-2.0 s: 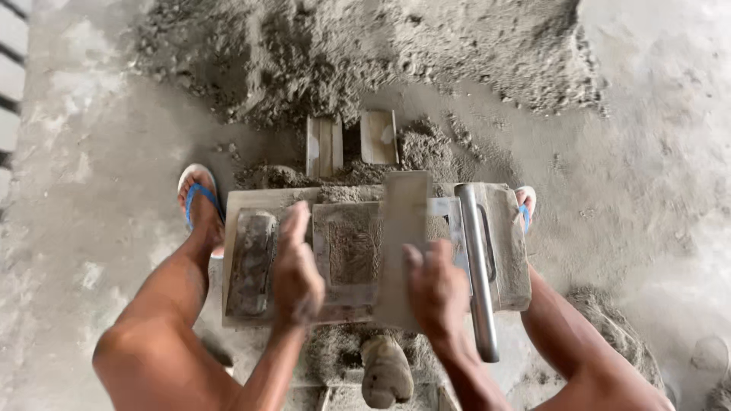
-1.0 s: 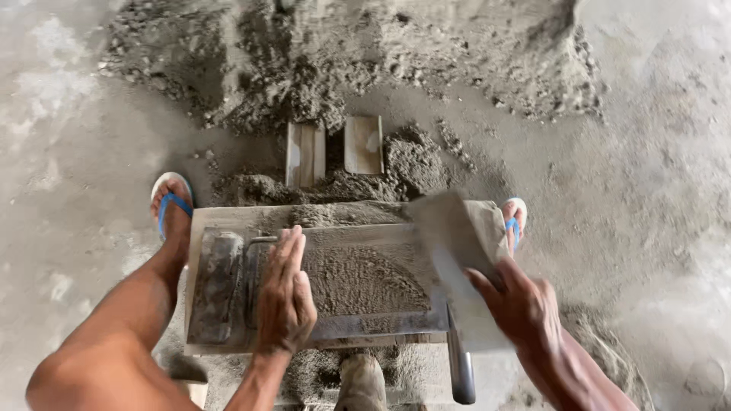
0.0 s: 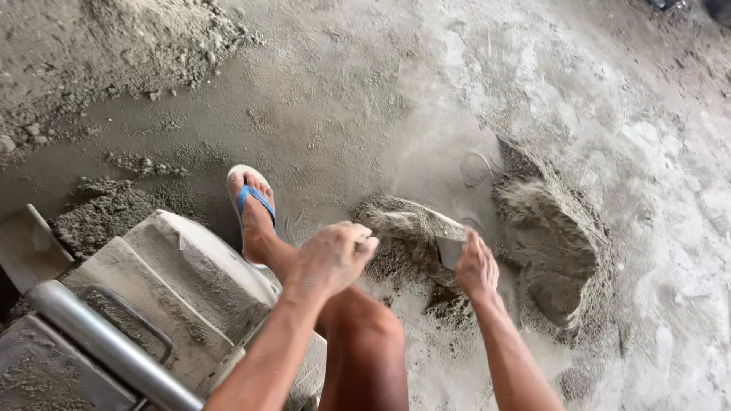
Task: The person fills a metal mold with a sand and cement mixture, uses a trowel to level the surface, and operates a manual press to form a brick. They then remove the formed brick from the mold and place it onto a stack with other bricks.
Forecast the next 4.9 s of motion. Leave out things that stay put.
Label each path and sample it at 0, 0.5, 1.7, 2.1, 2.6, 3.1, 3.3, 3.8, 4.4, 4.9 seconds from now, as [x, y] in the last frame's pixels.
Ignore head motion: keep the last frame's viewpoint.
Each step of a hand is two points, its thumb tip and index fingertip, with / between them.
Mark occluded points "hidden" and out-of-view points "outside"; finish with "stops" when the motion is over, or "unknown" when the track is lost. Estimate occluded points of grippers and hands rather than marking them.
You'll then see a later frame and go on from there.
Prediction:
flat metal trowel blade: [443, 237] [451, 262] stops
steel pipe: [114, 348] [114, 348] [166, 357] [171, 354] [184, 385] outside outside outside outside outside
left hand: [371, 247]/[365, 255] outside outside outside outside outside outside outside outside outside
right hand: [467, 259]/[467, 236] [66, 380]/[115, 378] [163, 352]/[174, 364] [166, 345]/[175, 356] [170, 373]/[177, 340] outside outside outside outside outside

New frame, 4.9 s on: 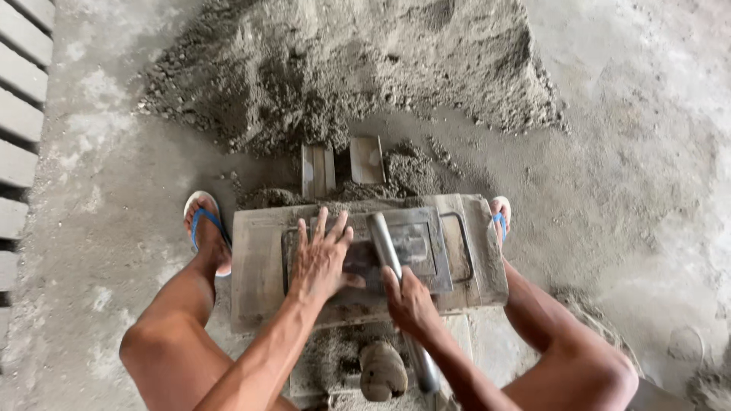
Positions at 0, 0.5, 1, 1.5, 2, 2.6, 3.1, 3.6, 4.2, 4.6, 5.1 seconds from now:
steel pipe: [402, 300] [398, 299] [477, 279] [485, 260] stops
metal brick mold with handles: [379, 256] [379, 256] [379, 256] [383, 263] [384, 303] [400, 396] [394, 365] [385, 347] stops
metal press plate with raised grip: [375, 253] [371, 257] [383, 254] [383, 254] [386, 301] outside outside [414, 405] [396, 376] [268, 277] [258, 279]
left hand: [369, 301]/[349, 238] [371, 302]/[352, 238] [304, 222]/[292, 218] [297, 231]/[297, 249] [322, 233]/[321, 251] [310, 363]/[313, 381] [320, 359]/[323, 368] outside/[420, 399] [411, 408]/[396, 364] [291, 287]/[260, 280] [292, 304]/[275, 299]
right hand: [394, 280]/[393, 294] [390, 281]/[388, 299] [467, 258]/[458, 279] [478, 250]/[491, 250] [473, 298]/[466, 299] [486, 352]/[483, 358] [464, 347]/[460, 353] outside/[474, 394] [458, 399]/[449, 360] [290, 265]/[273, 235] [374, 280]/[366, 276]

